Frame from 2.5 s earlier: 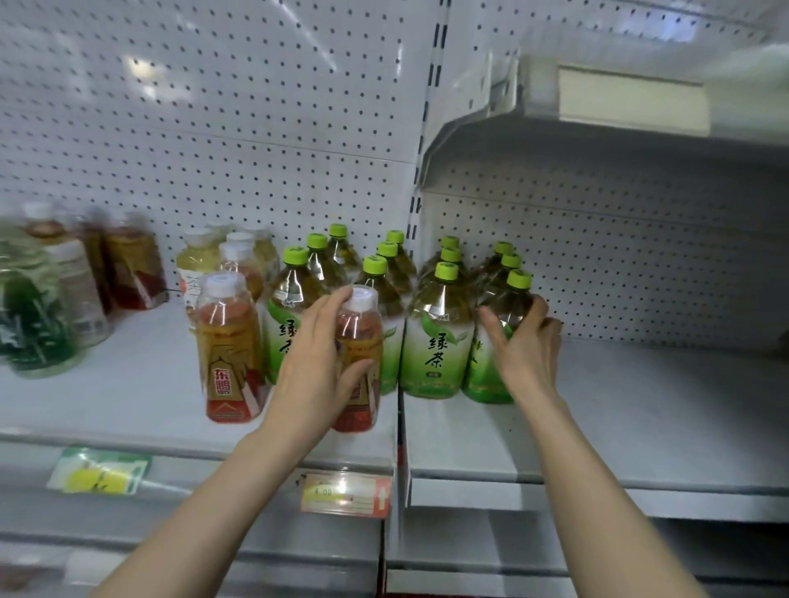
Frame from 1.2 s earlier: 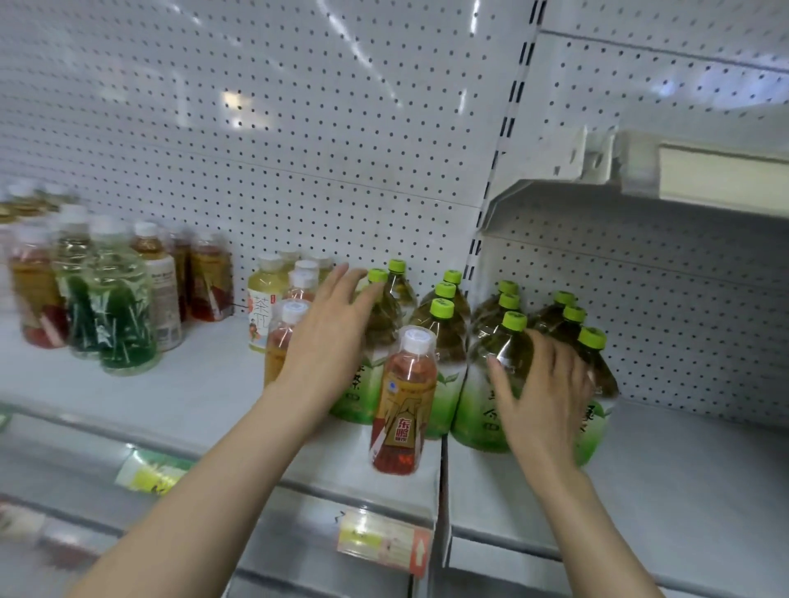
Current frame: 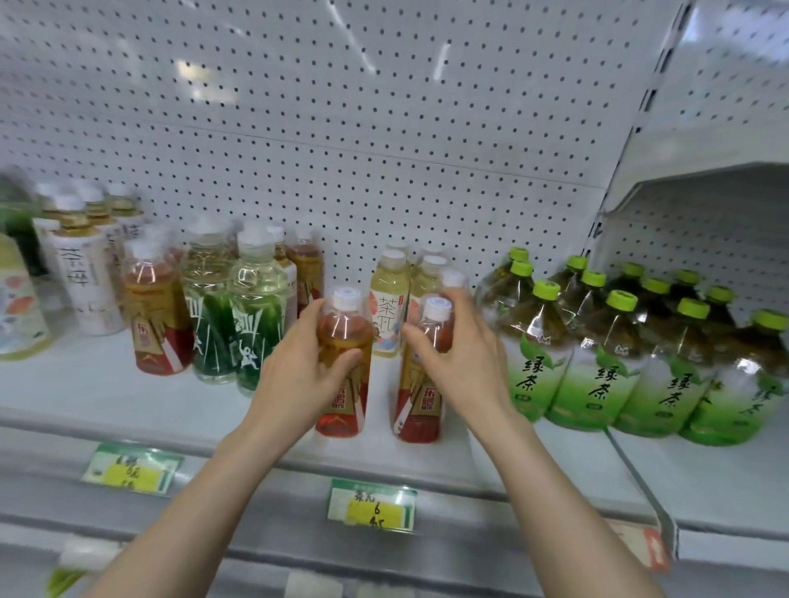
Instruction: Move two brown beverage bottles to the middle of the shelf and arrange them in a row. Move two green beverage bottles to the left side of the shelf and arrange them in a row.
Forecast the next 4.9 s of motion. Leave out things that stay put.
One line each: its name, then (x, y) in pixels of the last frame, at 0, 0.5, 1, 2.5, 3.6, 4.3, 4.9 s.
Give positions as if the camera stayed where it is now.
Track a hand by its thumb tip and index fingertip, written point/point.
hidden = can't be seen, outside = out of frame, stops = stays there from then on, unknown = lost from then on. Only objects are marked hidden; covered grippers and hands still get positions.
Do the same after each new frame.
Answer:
brown drink bottle with gold and red label: (343, 364) (338, 360) (88, 354) (71, 328) stops
brown drink bottle with gold and red label: (425, 370) (422, 368) (288, 345) (183, 379) stops
green sports drink bottle: (259, 311) (259, 311) (259, 311) (297, 331) (249, 325) outside outside
green sports drink bottle: (210, 302) (210, 302) (210, 302) (220, 311) (163, 338) outside outside
left hand: (361, 350)/(334, 297) (363, 354)/(322, 298) (130, 340)/(57, 282) (235, 264)/(213, 223) (136, 283)/(128, 225) outside outside
right hand: (405, 326)/(436, 297) (401, 323)/(436, 284) (239, 299)/(287, 258) (263, 303)/(336, 264) (224, 254)/(305, 220) outside outside

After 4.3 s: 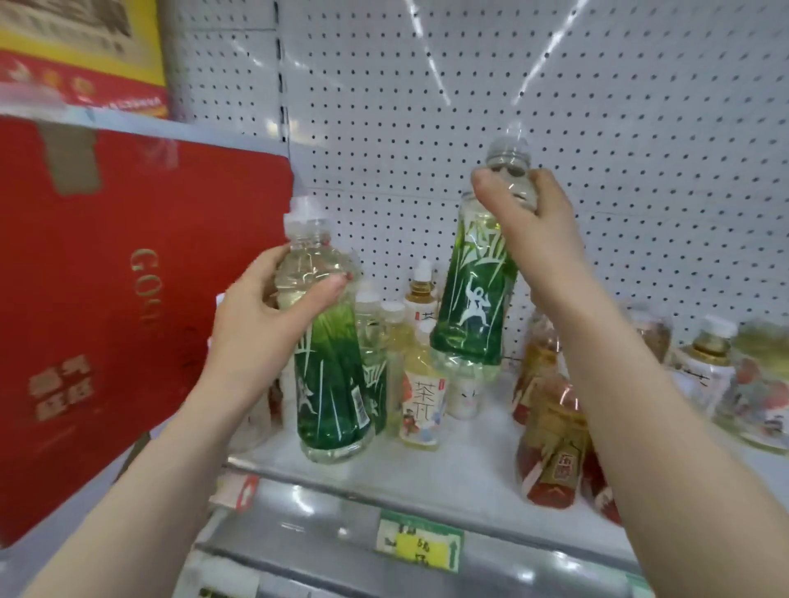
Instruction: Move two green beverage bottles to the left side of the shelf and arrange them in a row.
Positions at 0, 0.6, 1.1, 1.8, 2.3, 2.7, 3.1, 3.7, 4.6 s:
green sports drink bottle: (483, 265) (366, 245) (357, 285) (350, 277) stops
green sports drink bottle: (323, 335) (267, 285) (269, 299) (271, 293) (311, 343) (354, 390) (372, 385) (334, 213) (316, 289)
white-label tea bottle: hidden (314, 272) (314, 272) (338, 220) (488, 298) (472, 385) stops
left hand: (349, 281)/(319, 247) (282, 239)/(268, 215) (289, 256)/(270, 231) (293, 253)/(282, 229) (336, 292)/(306, 240) (391, 348)/(352, 285) (419, 353)/(382, 293) (311, 321)/(307, 291) (299, 326)/(299, 287)
right hand: (480, 167)/(510, 162) (354, 210)/(380, 193) (347, 271)/(375, 264) (361, 180)/(380, 179) (513, 194)/(526, 198) (472, 313)/(493, 309) (359, 294)/(384, 278) (351, 167)/(380, 157) (337, 248)/(339, 233)

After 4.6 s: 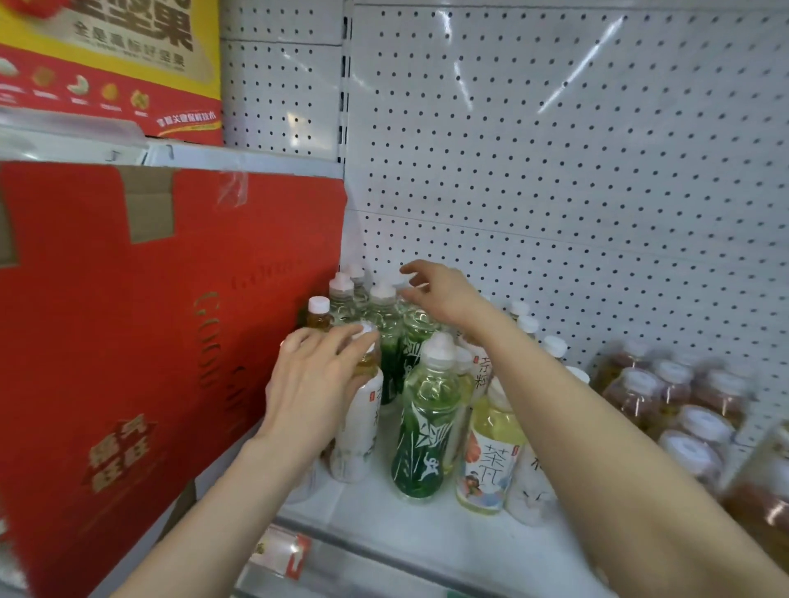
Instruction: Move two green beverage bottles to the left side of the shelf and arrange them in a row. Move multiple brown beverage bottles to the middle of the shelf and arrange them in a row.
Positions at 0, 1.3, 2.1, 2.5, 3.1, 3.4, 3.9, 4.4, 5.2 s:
brown drink bottle with gold and red label: hidden (765, 573) (734, 560) (721, 550) (761, 571) outside outside outside outside
brown drink bottle with gold and red label: (788, 545) (788, 545) outside outside outside outside stops
brown drink bottle with gold and red label: hidden outside outside outside outside outside (700, 499) (751, 528) outside
left hand: (365, 379)/(367, 337) (721, 542)/(652, 464) (718, 539)/(662, 466) (713, 538)/(664, 468) (777, 578)/(699, 487) outside/(727, 461) (649, 449)/(627, 419) (761, 544)/(687, 472) (732, 512)/(677, 430)
right hand: (404, 290)/(403, 270) outside (765, 536)/outside outside outside outside outside (788, 446)/outside outside

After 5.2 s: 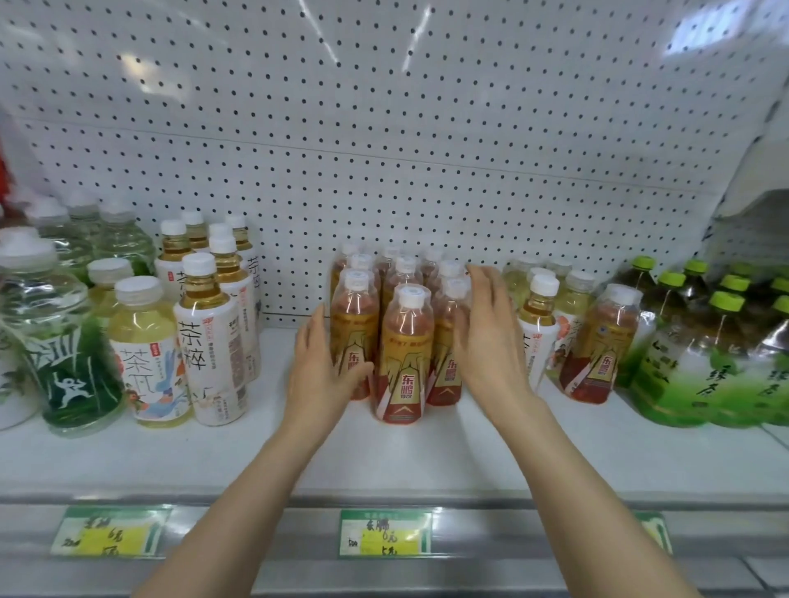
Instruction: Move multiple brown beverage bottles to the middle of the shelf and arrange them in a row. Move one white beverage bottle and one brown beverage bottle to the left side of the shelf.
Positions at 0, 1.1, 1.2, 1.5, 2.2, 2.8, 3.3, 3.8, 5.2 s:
brown drink bottle with gold and red label: (600, 344) (600, 344) (600, 344) (600, 344) (605, 347) (525, 379) (375, 370) (334, 358) (334, 358)
white-label tea bottle: (210, 342) (210, 342) (210, 342) (210, 342) (210, 342) (210, 342) (210, 342) (207, 345) (218, 317)
white-label tea bottle: (535, 335) (535, 335) (535, 335) (535, 335) (532, 351) (437, 384) (271, 389) (92, 395) (118, 290)
yellow tea bottle with illustrated label: (149, 353) (149, 353) (149, 353) (149, 353) (149, 353) (149, 353) (149, 353) hidden (235, 391)
left hand: (373, 362)/(331, 301) (363, 354)/(340, 306) (362, 352)/(338, 305) (361, 352)/(342, 302) (547, 369)/(517, 323) (457, 397)/(409, 350) (296, 400)/(245, 347) (131, 408)/(75, 361) (96, 355)/(38, 302)
right hand: (459, 305)/(473, 264) (437, 309)/(473, 269) (435, 310)/(472, 270) (459, 326)/(488, 279) (598, 317)/(626, 301) (507, 349)/(531, 311) (353, 335)/(402, 293) (202, 287)/(200, 249) (236, 326)/(268, 290)

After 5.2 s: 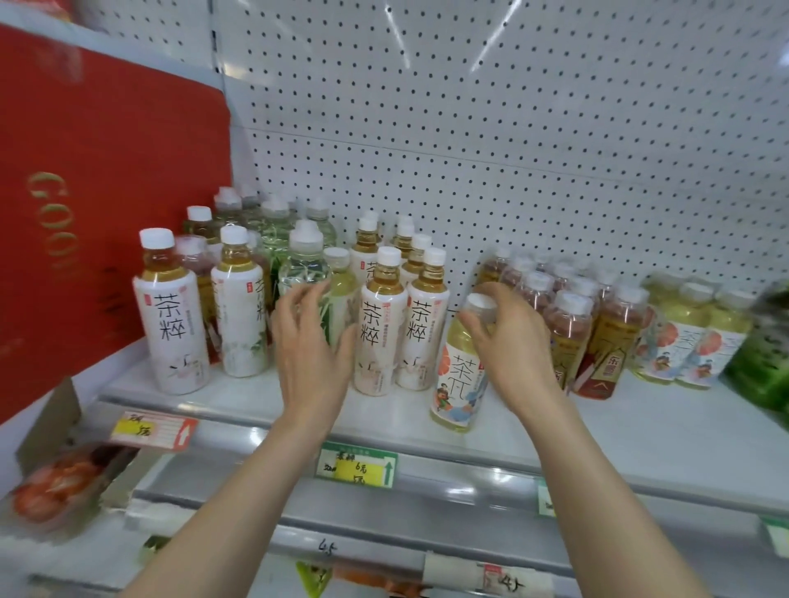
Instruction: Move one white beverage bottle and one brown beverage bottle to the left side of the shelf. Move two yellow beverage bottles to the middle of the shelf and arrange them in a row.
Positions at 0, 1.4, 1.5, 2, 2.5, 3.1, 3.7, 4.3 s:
green sports drink bottle: (303, 274) (304, 303) (304, 305) (309, 311) stops
yellow tea bottle with illustrated label: (462, 365) (461, 349) (461, 349) (456, 361) (559, 369) (765, 379) (768, 362) (762, 361)
yellow tea bottle with illustrated label: (339, 296) (348, 355) (349, 355) (353, 352) (421, 343) (710, 380) (712, 358) (702, 352)
left hand: (353, 324)/(322, 279) (329, 315)/(286, 268) (323, 314)/(282, 268) (372, 361)/(336, 306) (437, 357)/(407, 301) (742, 393)/(694, 339) (738, 364)/(693, 316) (713, 373)/(675, 322)
right hand: (465, 311)/(484, 284) (335, 303)/(364, 282) (334, 301)/(364, 280) (464, 323)/(500, 307) (554, 351)/(582, 336) (755, 369)/(772, 349) (773, 344)/(764, 318) (775, 333)/(759, 321)

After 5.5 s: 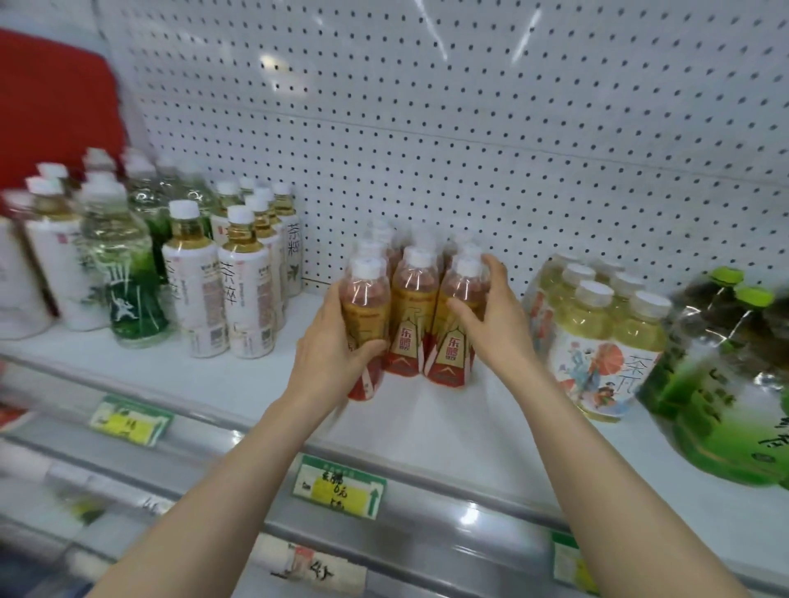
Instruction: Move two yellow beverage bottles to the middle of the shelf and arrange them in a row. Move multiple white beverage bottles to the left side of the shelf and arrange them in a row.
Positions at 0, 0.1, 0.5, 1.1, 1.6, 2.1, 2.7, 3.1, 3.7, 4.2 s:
brown drink bottle with gold and red label: (364, 328) (361, 327) (338, 327) stops
green sports drink bottle: (123, 265) (123, 265) (123, 265) (123, 265) (123, 265) (123, 265) (123, 265) (123, 265) (107, 271) (90, 274)
white-label tea bottle: (247, 284) (247, 284) (247, 284) (242, 285) (246, 288) (246, 288) (246, 288) (246, 288) (197, 275) (99, 273)
white-label tea bottle: (195, 281) (195, 281) (195, 281) (195, 281) (184, 285) (193, 256) (187, 257) (121, 252) stops
white-label tea bottle: (266, 253) (266, 253) (266, 253) (266, 253) (274, 244) (264, 270) (257, 271) (253, 269) hidden hidden
left hand: (386, 344)/(354, 278) (380, 342)/(350, 278) (333, 333)/(313, 269) (84, 235)/(64, 184) (188, 232)/(203, 201) (204, 202)/(225, 187) (209, 199)/(199, 190) (173, 165)/(183, 134) (99, 198)/(109, 191) (63, 199)/(80, 176)
right hand: (450, 299)/(484, 254) (450, 299)/(486, 254) (419, 252)/(442, 211) (220, 229)/(242, 203) (234, 193)/(251, 190) (229, 203)/(248, 193) (226, 205)/(230, 194) (224, 202)/(226, 189) (182, 219)/(197, 201) (37, 245)/(59, 195)

